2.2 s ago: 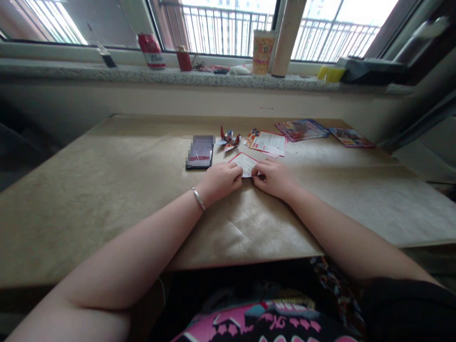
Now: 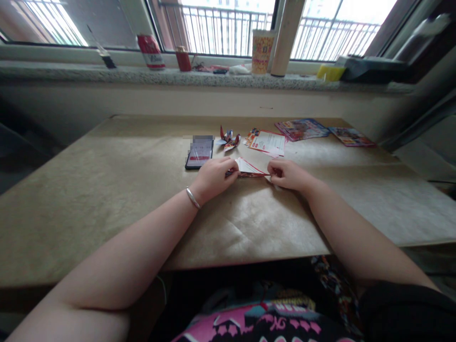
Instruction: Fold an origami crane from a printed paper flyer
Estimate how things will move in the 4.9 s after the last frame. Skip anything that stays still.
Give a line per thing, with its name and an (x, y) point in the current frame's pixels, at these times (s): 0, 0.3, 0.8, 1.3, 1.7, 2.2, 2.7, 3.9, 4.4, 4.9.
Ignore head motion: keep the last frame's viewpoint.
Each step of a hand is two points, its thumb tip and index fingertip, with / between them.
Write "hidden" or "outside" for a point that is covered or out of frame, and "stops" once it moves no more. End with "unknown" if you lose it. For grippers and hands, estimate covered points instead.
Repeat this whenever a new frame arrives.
folded printed paper flyer: (248, 169) (247, 169) (249, 169) (248, 169) (249, 169) (250, 169) (253, 164) (249, 178) (251, 176) (251, 174)
left hand: (237, 172)/(235, 174) (236, 172)/(234, 174) (239, 174)/(239, 175) (243, 179)/(242, 181) (246, 183)/(240, 182) (243, 185)/(234, 180) (240, 181)/(237, 177) (242, 179)/(239, 177) (240, 178)/(243, 176) (244, 188)/(244, 176)
right hand: (273, 179)/(274, 178) (274, 179)/(275, 178) (261, 178)/(264, 175) (255, 182)/(255, 184) (258, 184)/(258, 185) (263, 182)/(263, 183) (262, 182)/(262, 182) (260, 182)/(255, 177) (258, 184)/(258, 180) (257, 185)/(252, 176)

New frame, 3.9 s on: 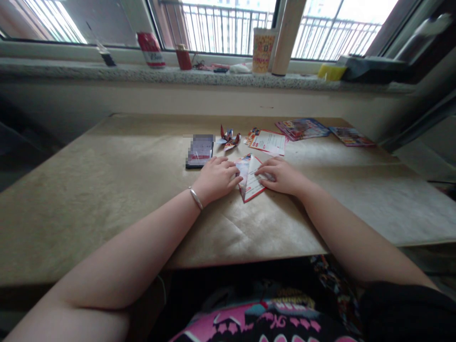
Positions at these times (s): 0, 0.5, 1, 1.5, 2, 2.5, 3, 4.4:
folded printed paper flyer: (249, 178) (251, 176) (251, 174) (252, 174) (254, 170) (258, 172) stops
left hand: (243, 179)/(239, 176) (240, 177)/(243, 175) (244, 187)/(244, 175) (244, 185)/(244, 178) (243, 185)/(248, 180) (242, 186)/(247, 181) (242, 184)/(247, 177) (247, 189)/(252, 183)
right hand: (260, 181)/(255, 176) (258, 184)/(258, 180) (257, 185)/(252, 175) (258, 194)/(254, 183) (263, 183)/(260, 185) (264, 173)/(268, 178) (268, 172)/(271, 175) (260, 173)/(262, 174)

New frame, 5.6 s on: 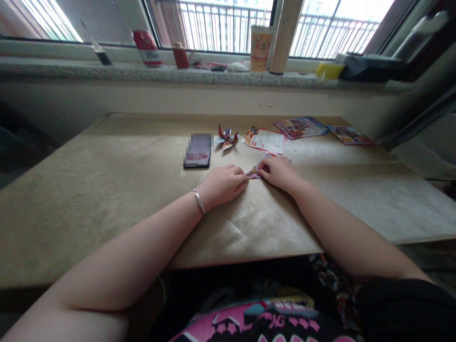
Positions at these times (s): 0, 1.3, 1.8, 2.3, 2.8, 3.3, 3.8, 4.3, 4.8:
folded printed paper flyer: (257, 170) (259, 169) (258, 169) (258, 168) (253, 164) (249, 162) (250, 162) stops
left hand: (245, 185)/(248, 182) (246, 185)/(244, 185) (241, 182)/(240, 184) (239, 181)/(235, 185) (243, 188)/(249, 182) (242, 184)/(247, 185) stops
right hand: (259, 171)/(260, 173) (251, 174)/(255, 174) (251, 174)/(254, 175) (251, 174)/(255, 175) (252, 177)/(250, 178) (255, 175)/(249, 178) (258, 176)/(249, 178) (257, 178)/(249, 181) (272, 167)/(265, 169)

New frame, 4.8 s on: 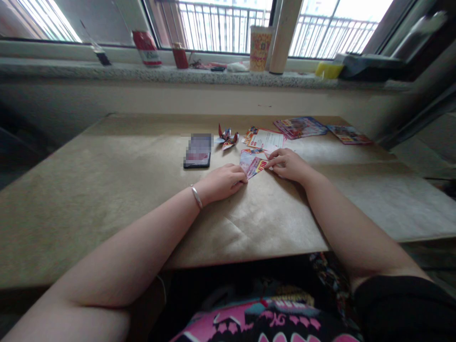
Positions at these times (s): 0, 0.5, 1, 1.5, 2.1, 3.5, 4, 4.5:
folded printed paper flyer: (253, 162) (254, 163) (252, 164) (249, 166) (248, 169) stops
left hand: (242, 184)/(246, 185) (242, 183)/(246, 185) (242, 182)/(242, 182) (240, 180)/(239, 182) (241, 177)/(240, 178) (243, 181)/(242, 179) (240, 181)/(238, 182) (236, 180)/(236, 181)
right hand: (272, 167)/(265, 168) (277, 162)/(271, 163) (266, 168)/(263, 165) (255, 175)/(254, 176) (254, 175)/(253, 178) (258, 177)/(256, 179) (257, 181)/(256, 181) (265, 177)/(265, 178)

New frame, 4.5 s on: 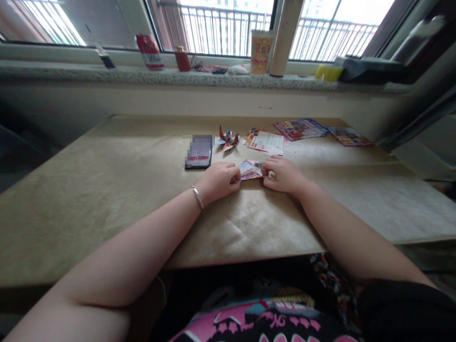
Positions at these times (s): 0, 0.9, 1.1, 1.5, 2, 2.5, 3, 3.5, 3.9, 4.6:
left hand: (237, 180)/(236, 182) (241, 179)/(243, 177) (240, 179)/(247, 170) (244, 193)/(246, 175) (244, 189)/(248, 173) (243, 190)/(246, 175) (243, 190)/(245, 174) (244, 189)/(244, 166) (237, 169)/(239, 155) (239, 180)/(239, 180)
right hand: (266, 178)/(266, 179) (268, 176)/(264, 177) (270, 174)/(265, 175) (269, 172)/(265, 172) (262, 171)/(256, 169) (269, 161)/(263, 170) (269, 174)/(262, 172) (258, 186)/(251, 174) (259, 185)/(252, 172) (260, 179)/(254, 169)

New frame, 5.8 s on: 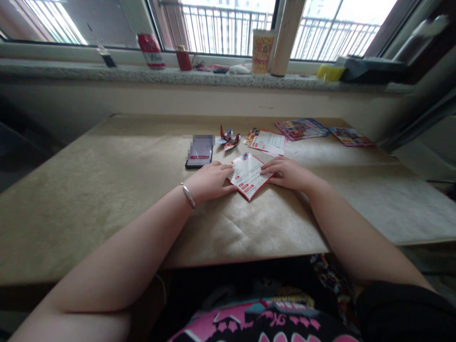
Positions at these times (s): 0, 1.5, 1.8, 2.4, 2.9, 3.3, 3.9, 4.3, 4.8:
folded printed paper flyer: (249, 175) (252, 161) (253, 164) (251, 160) (252, 163) (250, 166) stops
left hand: (238, 188)/(236, 175) (243, 188)/(246, 168) (244, 188)/(244, 168) (241, 183)/(237, 157) (241, 177)/(247, 158) (239, 181)/(248, 181) (244, 185)/(247, 182) (242, 176)/(243, 182) (238, 174)/(236, 178)
right hand: (266, 181)/(260, 177) (260, 170)/(267, 165) (265, 170)/(266, 165) (271, 169)/(265, 162) (269, 173)/(267, 173) (268, 178)/(264, 179) (266, 180)/(264, 181) stops

